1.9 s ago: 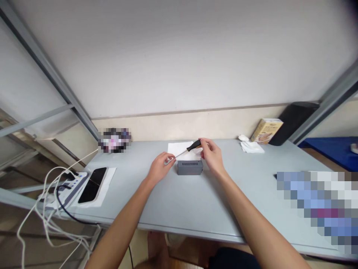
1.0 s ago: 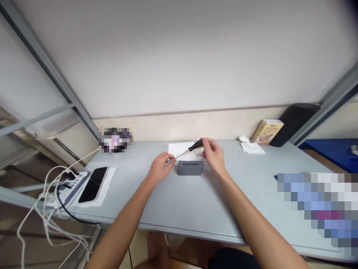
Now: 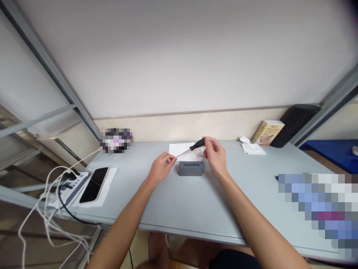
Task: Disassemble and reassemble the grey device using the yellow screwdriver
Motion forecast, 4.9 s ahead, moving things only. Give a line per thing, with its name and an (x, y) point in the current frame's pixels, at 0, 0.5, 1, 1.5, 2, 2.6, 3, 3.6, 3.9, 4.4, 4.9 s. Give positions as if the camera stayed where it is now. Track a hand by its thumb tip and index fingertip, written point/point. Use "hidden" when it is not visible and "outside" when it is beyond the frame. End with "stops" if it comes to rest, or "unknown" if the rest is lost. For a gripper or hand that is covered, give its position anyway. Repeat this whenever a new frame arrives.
yellow and black screwdriver: (193, 147) (193, 147) (193, 147) (213, 145) (221, 145) (212, 145) (213, 146) (205, 152) stops
grey box-shaped device: (191, 169) (191, 169) (191, 169) (191, 169) (191, 168) (191, 168) (189, 168) (185, 165) (184, 164) (183, 165) (194, 169)
left hand: (175, 159)/(175, 163) (174, 158)/(174, 162) (174, 158)/(175, 162) (173, 157)/(179, 158) (189, 171)/(193, 164) (186, 169)/(194, 165) (184, 167)/(192, 165) (180, 165)/(186, 161) (176, 162)/(178, 160) (172, 157)/(174, 159) (188, 169)/(185, 162)
right hand: (205, 138)/(202, 139) (206, 138)/(202, 139) (205, 138)/(202, 139) (230, 132)/(224, 135) (238, 131)/(230, 134) (226, 133)/(212, 132) (219, 132)/(219, 134) (209, 137)/(207, 147) (209, 137)/(207, 147) (212, 138)/(211, 147) (211, 138)/(210, 146)

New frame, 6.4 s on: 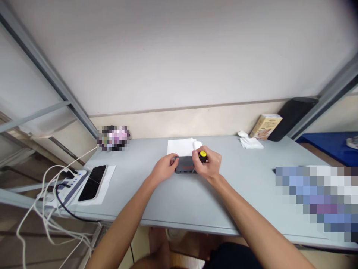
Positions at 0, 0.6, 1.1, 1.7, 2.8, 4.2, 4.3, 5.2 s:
yellow and black screwdriver: (201, 158) (195, 160) (191, 160) (191, 161) (194, 158) (202, 154) (203, 154) (206, 155)
left hand: (178, 159)/(180, 159) (178, 159)/(180, 158) (176, 157)/(180, 157) (177, 158)/(181, 159) (180, 160)/(184, 162) (172, 155)/(172, 157) (171, 152)/(172, 153) (173, 151)/(174, 151)
right hand: (195, 151)/(196, 159) (188, 155)/(190, 161) (182, 157)/(184, 163) (183, 157)/(185, 162) (195, 147)/(195, 154) (196, 148)/(199, 155) (196, 148)/(199, 157) (200, 148)/(203, 156)

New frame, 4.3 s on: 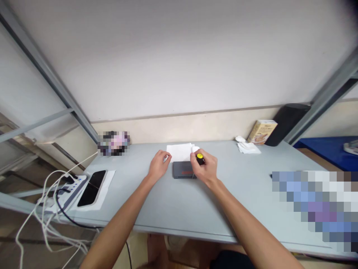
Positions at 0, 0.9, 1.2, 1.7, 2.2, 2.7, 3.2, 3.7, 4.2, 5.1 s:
yellow and black screwdriver: (199, 159) (203, 160) (206, 159) (208, 158) (208, 156) (201, 154) (199, 153) (199, 153) (201, 154) (211, 156)
left hand: (170, 157)/(171, 158) (172, 156)/(173, 156) (176, 156)/(178, 158) (191, 173)/(195, 172) (191, 168)/(190, 172) (175, 155)/(174, 161) (174, 154)/(173, 160) (173, 153)/(173, 155) (169, 152)/(172, 155) (187, 175)/(190, 167)
right hand: (192, 154)/(196, 162) (197, 153)/(200, 162) (200, 152)/(203, 161) (202, 150)/(204, 160) (216, 144)/(212, 152) (210, 145)/(207, 151) (208, 145)/(205, 151) (207, 145)/(206, 151) (210, 144)/(208, 150) (213, 141)/(212, 149)

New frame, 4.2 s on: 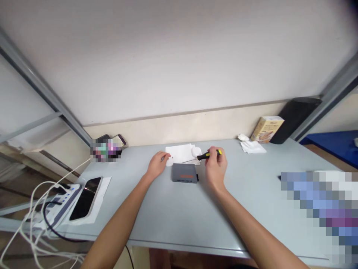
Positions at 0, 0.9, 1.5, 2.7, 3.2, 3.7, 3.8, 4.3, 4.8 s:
yellow and black screwdriver: (202, 157) (213, 159) (218, 155) (204, 164) (201, 168) (207, 161) (205, 157) (207, 162) (201, 168)
grey box-shaped device: (185, 173) (186, 175) (187, 181) (181, 182) stops
left hand: (168, 154)/(171, 158) (187, 181)/(191, 171) (185, 176)/(189, 167) (182, 173)/(188, 169) (183, 172)/(187, 168) (188, 172)/(190, 170) (189, 172)/(191, 171) (172, 157)/(172, 158) (173, 160)/(173, 160)
right hand: (212, 147)/(209, 152) (215, 142)/(214, 151) (222, 140)/(221, 148) (203, 149)/(204, 157) (198, 153)/(201, 162) (209, 144)/(209, 154) (210, 143)/(208, 152) (204, 147)/(208, 156) (197, 154)/(200, 163)

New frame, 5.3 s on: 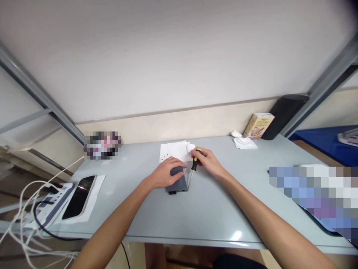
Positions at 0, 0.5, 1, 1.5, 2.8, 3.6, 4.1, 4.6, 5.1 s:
yellow and black screwdriver: (195, 164) (197, 160) (202, 147) (213, 149) (210, 151) stops
grey box-shaped device: (177, 180) (174, 180) (184, 170) stops
left hand: (184, 174)/(188, 170) (179, 168)/(182, 171) (184, 171)/(185, 163) (180, 172)/(184, 165) (184, 171)/(189, 166) stops
right hand: (191, 150)/(194, 159) (195, 145)/(198, 154) (211, 133)/(208, 142) (225, 130)/(217, 140) (221, 134)/(215, 143) (220, 133)/(215, 143) stops

